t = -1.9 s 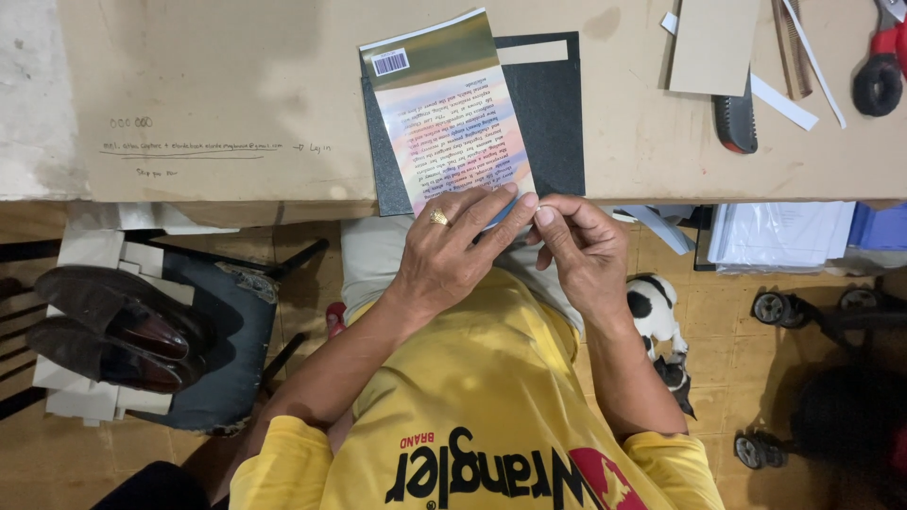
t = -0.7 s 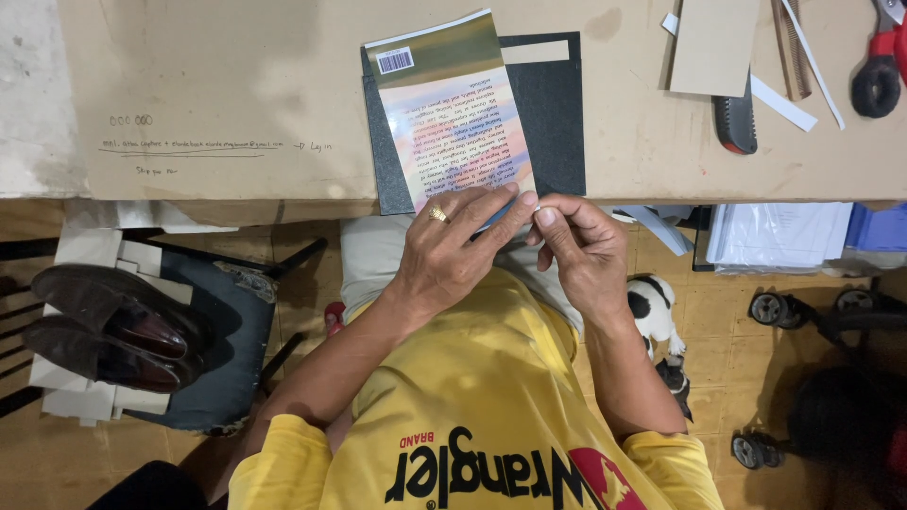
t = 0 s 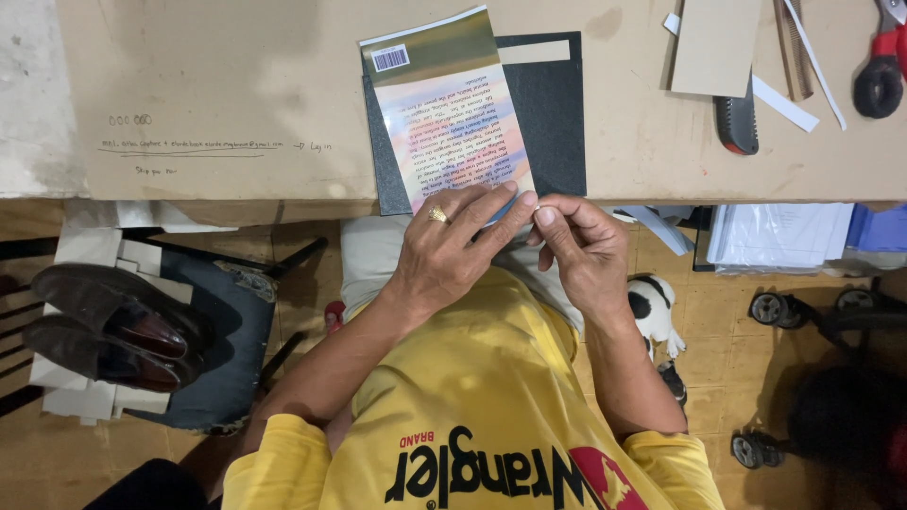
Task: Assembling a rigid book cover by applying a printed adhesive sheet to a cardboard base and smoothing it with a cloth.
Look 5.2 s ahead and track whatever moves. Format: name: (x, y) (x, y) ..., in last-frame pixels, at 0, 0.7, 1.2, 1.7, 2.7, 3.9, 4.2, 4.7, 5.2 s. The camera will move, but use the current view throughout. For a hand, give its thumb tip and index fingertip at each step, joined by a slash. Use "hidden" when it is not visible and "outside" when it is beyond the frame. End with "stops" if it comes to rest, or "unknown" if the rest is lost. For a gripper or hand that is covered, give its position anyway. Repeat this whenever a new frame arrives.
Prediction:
printed adhesive cover sheet: (453, 126) (449, 126) (449, 126) (450, 126) (450, 124) (445, 127) (458, 157) (441, 163) (474, 94)
left hand: (508, 221)/(540, 198) (501, 225)/(532, 198) (502, 226)/(532, 199) (499, 227)/(533, 199) (504, 215)/(534, 197) (500, 212)/(526, 193) (497, 230)/(512, 200) (478, 242)/(489, 213) (491, 201)/(507, 173)
right hand: (540, 212)/(532, 210) (537, 212)/(529, 210) (537, 214)/(529, 212) (536, 213)/(529, 211) (536, 210)/(527, 208) (533, 206)/(524, 204) (521, 211)/(514, 204) (513, 218)/(506, 203) (526, 182)/(516, 167)

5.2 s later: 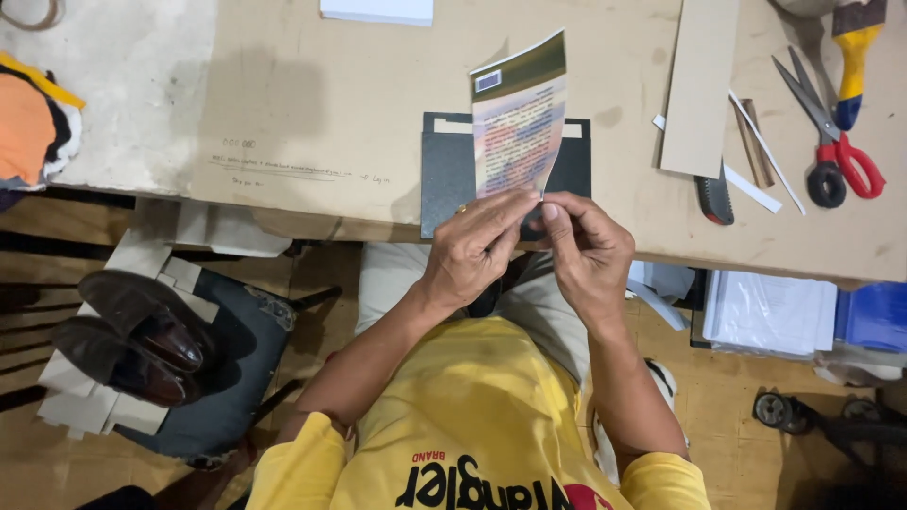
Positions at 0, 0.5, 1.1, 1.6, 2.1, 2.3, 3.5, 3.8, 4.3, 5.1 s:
printed adhesive cover sheet: (517, 136) (517, 137) (512, 127) (509, 131) (515, 135) (515, 137) (520, 153) (526, 190) (503, 152) (509, 149)
left hand: (521, 216)/(537, 190) (518, 218)/(537, 198) (514, 203)/(537, 187) (505, 207)/(527, 193) (516, 211)/(529, 198) (518, 209)/(531, 198) (507, 225)/(519, 213) (513, 254)/(518, 257) (517, 221)/(524, 209) (532, 226)/(555, 200)
right hand: (549, 206)/(542, 195) (547, 203)/(537, 198) (541, 197)/(533, 196) (532, 204)/(524, 203) (541, 209)/(530, 207) (541, 209)/(532, 209) (545, 213)/(551, 195) (589, 181)/(602, 159) (579, 186)/(576, 161) (565, 207)/(557, 202)

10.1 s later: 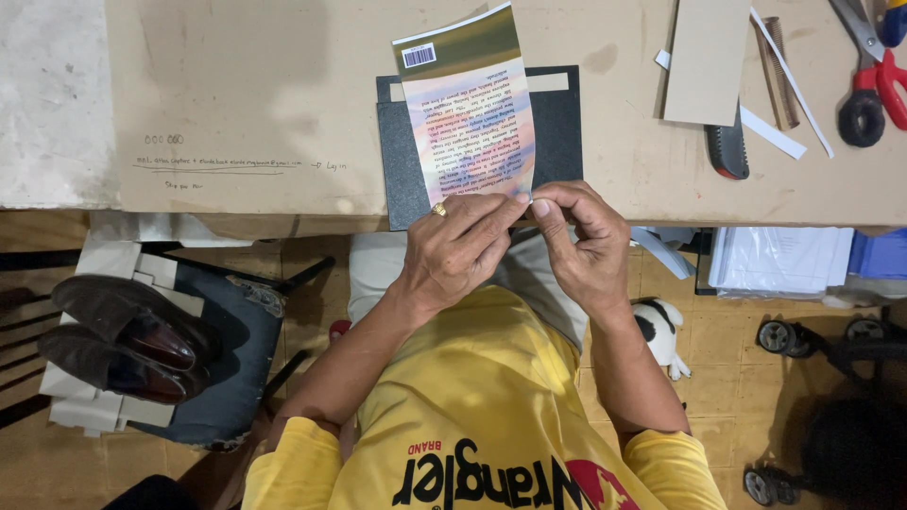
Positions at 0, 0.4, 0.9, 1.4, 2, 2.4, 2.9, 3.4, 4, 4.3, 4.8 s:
printed adhesive cover sheet: (469, 120) (470, 119) (481, 83) (512, 77) (514, 71) (518, 72) (517, 73) stops
left hand: (500, 218)/(527, 201) (501, 218)/(527, 201) (504, 182)/(528, 160) (495, 162)/(516, 140) (503, 162)/(524, 142) (502, 163)/(523, 145) (502, 164)/(524, 144) (500, 163)/(522, 143) (498, 160)/(514, 150) stops
right hand: (539, 199)/(528, 196) (541, 198)/(530, 195) (546, 164)/(531, 162) (531, 149)/(520, 144) (536, 148)/(527, 146) (536, 150)/(525, 151) (536, 151)/(526, 152) (535, 149)/(528, 151) (529, 150)/(520, 151) (529, 152)/(518, 152) (526, 158)/(518, 161)

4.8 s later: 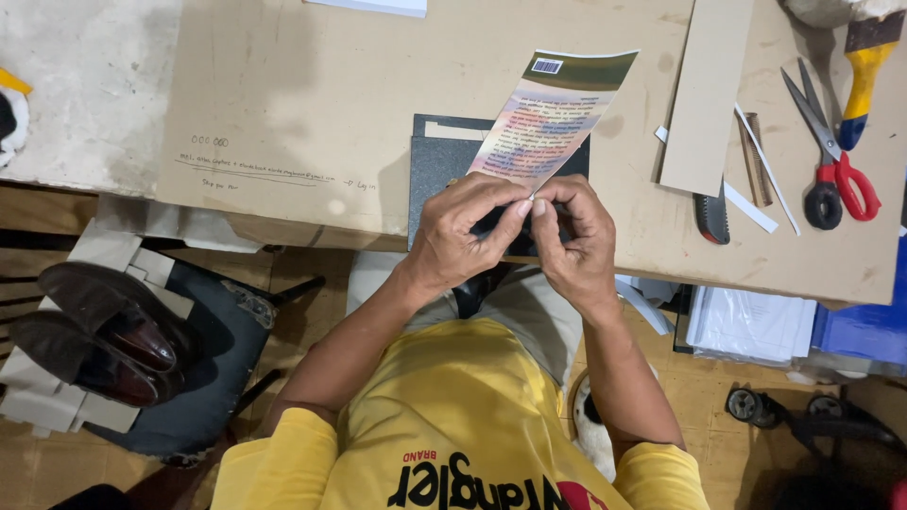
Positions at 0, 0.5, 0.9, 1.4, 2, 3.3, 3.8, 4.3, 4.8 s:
printed adhesive cover sheet: (541, 129) (539, 126) (543, 122) (554, 139) (601, 186) (798, 199) (760, 192) (690, 199) (668, 194)
black hardboard book cover: (496, 183) (496, 183) (496, 183) (496, 183) (496, 183) (502, 157) (517, 141) (524, 208) (524, 203)
left hand: (524, 201)/(536, 191) (527, 206)/(529, 192) (517, 200)/(530, 195) (492, 176)/(506, 178) (599, 279)/(623, 248) (433, 96)/(430, 87) (442, 171)/(444, 147) (455, 254)/(476, 249) (454, 253)/(472, 247)
right hand: (543, 198)/(536, 200) (537, 202)/(528, 203) (534, 205)/(525, 206) (597, 199)/(588, 203) (678, 223)/(654, 214) (847, 266)/(867, 192) (840, 261)/(822, 199) (769, 247)/(764, 203) (744, 232)/(731, 186)

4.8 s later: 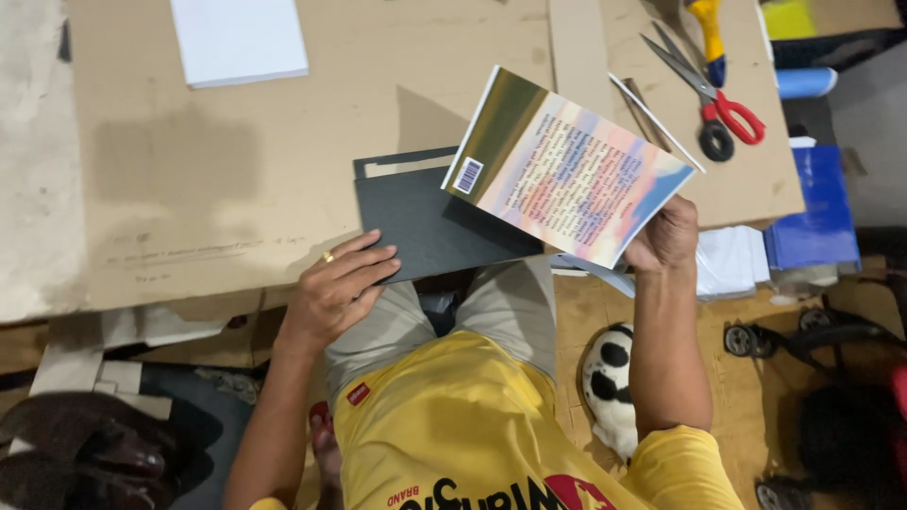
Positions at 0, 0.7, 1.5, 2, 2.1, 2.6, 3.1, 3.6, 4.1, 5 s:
printed adhesive cover sheet: (567, 170) (542, 170) (470, 194) (468, 195) (468, 197) (465, 197) (488, 176) (647, 28) (572, 110) (441, 199)
black hardboard book cover: (445, 215) (445, 215) (445, 215) (445, 215) (445, 215) (445, 215) (445, 217) (421, 111) (453, 201) (408, 196)
left hand: (387, 278)/(401, 267) (386, 279)/(399, 268) (384, 274)/(398, 268) (389, 276)/(395, 270) (389, 276)/(392, 272) (391, 276)/(388, 273) (382, 271)/(384, 257) (329, 82)/(331, 59) (369, 254)/(386, 236) (432, 283)/(423, 298)
right hand: (639, 184)/(617, 147) (618, 177)/(596, 145) (528, 177)/(505, 159) (528, 175)/(509, 157) (528, 175)/(510, 158) (528, 175)/(512, 160) (554, 149)/(528, 140) (721, 43)/outside (679, 116)/(631, 67) (507, 163)/(508, 166)

